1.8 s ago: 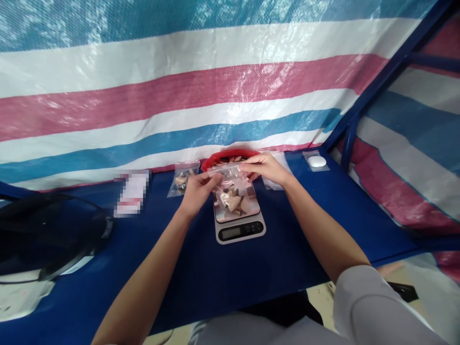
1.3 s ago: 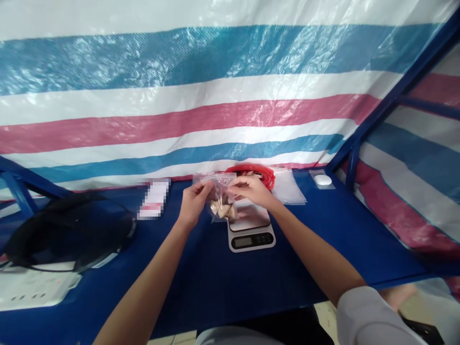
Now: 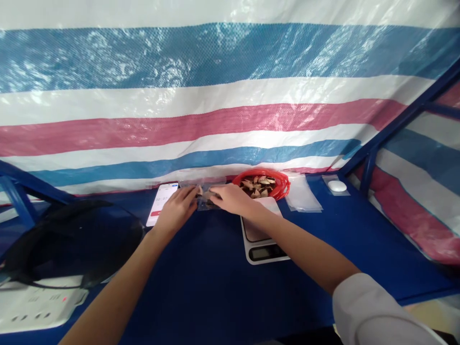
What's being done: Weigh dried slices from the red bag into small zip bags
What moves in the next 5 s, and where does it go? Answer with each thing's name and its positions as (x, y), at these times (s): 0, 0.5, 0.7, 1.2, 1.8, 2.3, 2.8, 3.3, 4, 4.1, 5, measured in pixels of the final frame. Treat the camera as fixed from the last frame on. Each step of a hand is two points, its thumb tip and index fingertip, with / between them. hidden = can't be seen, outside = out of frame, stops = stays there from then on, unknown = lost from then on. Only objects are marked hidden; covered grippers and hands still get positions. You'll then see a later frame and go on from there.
clear zip bag of dried slices: (210, 196) (218, 190) (218, 190) (217, 188) stops
small clear zip bag: hidden hidden hidden hidden hidden hidden hidden hidden (299, 191) (299, 192) (309, 213)
left hand: (195, 200)/(203, 188) (195, 205)/(204, 196) (199, 208)/(206, 196) (205, 203)/(207, 195) (235, 217)/(236, 208) (236, 227)/(233, 211) (235, 227)/(232, 211) (235, 227)/(232, 212) (236, 227)/(233, 212) (236, 227)/(234, 212) (263, 214)/(262, 207)
right hand: (211, 196)/(210, 197) (214, 203)/(209, 194) (214, 207)/(208, 195) (216, 205)/(208, 195) (287, 212)/(280, 205) (293, 221)/(288, 208) (293, 221)/(288, 208) (294, 218)/(289, 207) (294, 200)/(291, 195) (296, 199)/(291, 196) (313, 207)/(303, 205)

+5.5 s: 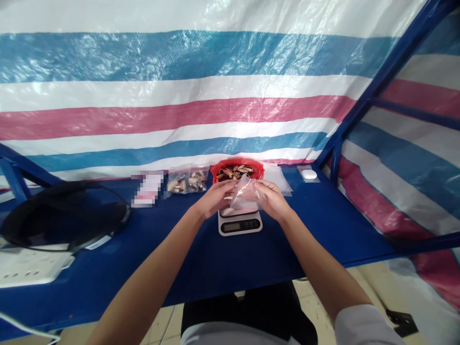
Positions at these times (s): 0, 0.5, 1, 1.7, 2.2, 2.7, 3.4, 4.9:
small clear zip bag: (244, 194) (243, 193) (240, 191) (219, 192) (223, 189) (224, 193) (224, 189) (232, 186)
left hand: (240, 182)/(243, 184) (233, 183)/(232, 180) (232, 181)/(228, 175) (222, 175)/(222, 178) (224, 173)/(225, 176) (232, 172)/(228, 183) (233, 175)/(228, 183) (245, 188)/(230, 160)
right hand: (254, 184)/(251, 184) (259, 179)/(251, 184) (244, 178)/(242, 179) (229, 174)/(227, 172) (232, 174)/(231, 177) (232, 179)/(230, 183) (231, 179)/(231, 184) (234, 175)/(234, 180)

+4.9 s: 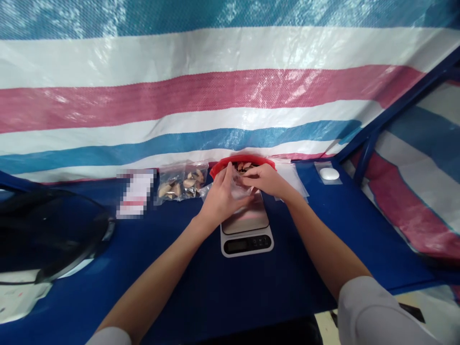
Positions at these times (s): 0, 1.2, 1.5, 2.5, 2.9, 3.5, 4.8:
small clear zip bag: (237, 195) (234, 187) (232, 185) (224, 183) (219, 182) stops
left hand: (253, 197)/(235, 160) (245, 195)/(232, 164) (244, 189)/(236, 166) (238, 181)/(232, 165) (232, 177)/(226, 160) (231, 178)/(226, 161) (235, 179)/(230, 164)
right hand: (239, 182)/(239, 186) (237, 182)/(234, 183) (236, 180)/(233, 183) (250, 174)/(247, 177) (247, 179)/(244, 179) (246, 177)/(245, 179) (253, 178)/(247, 180)

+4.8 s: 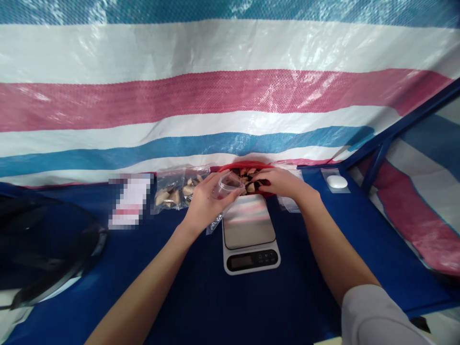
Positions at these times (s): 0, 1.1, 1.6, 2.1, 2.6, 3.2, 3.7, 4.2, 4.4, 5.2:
small clear zip bag: (225, 195) (227, 197) (226, 210) (227, 197) (222, 196) (214, 197) (214, 201) stops
dried brown slice: (262, 183) (256, 175) (240, 189) hidden hidden hidden hidden hidden hidden hidden
left hand: (241, 191)/(236, 173) (244, 194)/(240, 177) (248, 200)/(246, 180) (242, 195)/(238, 174) (236, 191)/(232, 172) (227, 189)/(225, 173) (228, 194)/(227, 180) stops
right hand: (259, 186)/(252, 188) (257, 179)/(250, 173) (243, 192)/(232, 191) (256, 181)/(247, 176) (247, 185)/(240, 185) (237, 191)/(233, 190) (237, 191)/(234, 195) (237, 187)/(233, 191) (236, 187)/(233, 187) (238, 183)/(238, 183)

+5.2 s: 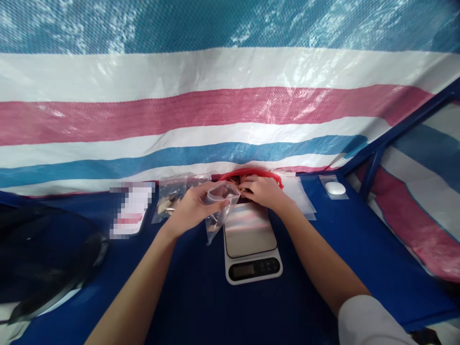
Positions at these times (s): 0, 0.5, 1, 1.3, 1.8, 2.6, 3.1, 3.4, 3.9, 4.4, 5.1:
small clear zip bag: (219, 208) (219, 209) (224, 205) (229, 204) (225, 206) (221, 200) (223, 200) stops
left hand: (231, 202)/(230, 186) (232, 202)/(231, 187) (237, 200)/(237, 187) (243, 204)/(243, 187) (242, 205)/(243, 190) (233, 196)/(231, 182) (236, 198)/(234, 184) (238, 198)/(236, 186) stops
right hand: (239, 190)/(239, 190) (240, 194)/(237, 192) (246, 187)/(243, 187) (243, 194)/(240, 191) (238, 200)/(230, 198) (255, 182)/(249, 181) (253, 183)/(247, 180) (249, 184)/(244, 181) (246, 182)/(241, 180) (245, 183)/(241, 180) (251, 185)/(243, 183)

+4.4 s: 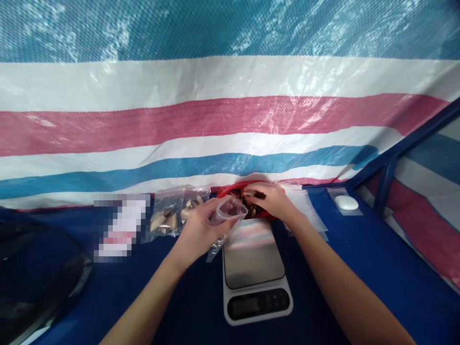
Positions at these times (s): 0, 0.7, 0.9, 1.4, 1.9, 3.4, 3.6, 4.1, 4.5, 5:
small clear zip bag: (226, 218) (226, 218) (226, 219) (227, 218) (230, 219) (224, 229) (224, 232) (220, 229) (228, 235) (253, 237)
dried brown slice: hidden (250, 196) (251, 195) (249, 194) (238, 209) hidden hidden hidden hidden hidden
left hand: (242, 217)/(241, 203) (241, 218)/(240, 201) (241, 218)/(239, 199) (242, 219)/(242, 204) (243, 223)/(243, 203) (227, 218)/(230, 194) (227, 207)/(232, 200) (222, 203)/(221, 208) (226, 210)/(227, 204) (237, 250)/(241, 229)
right hand: (248, 196)/(243, 193) (254, 199)/(246, 196) (254, 198)/(247, 195) (255, 197)/(246, 193) (246, 210)/(236, 211) (236, 217)/(229, 223) (238, 219)/(230, 224) (236, 227)/(229, 227) (243, 223)/(237, 224) (278, 231)/(274, 224)

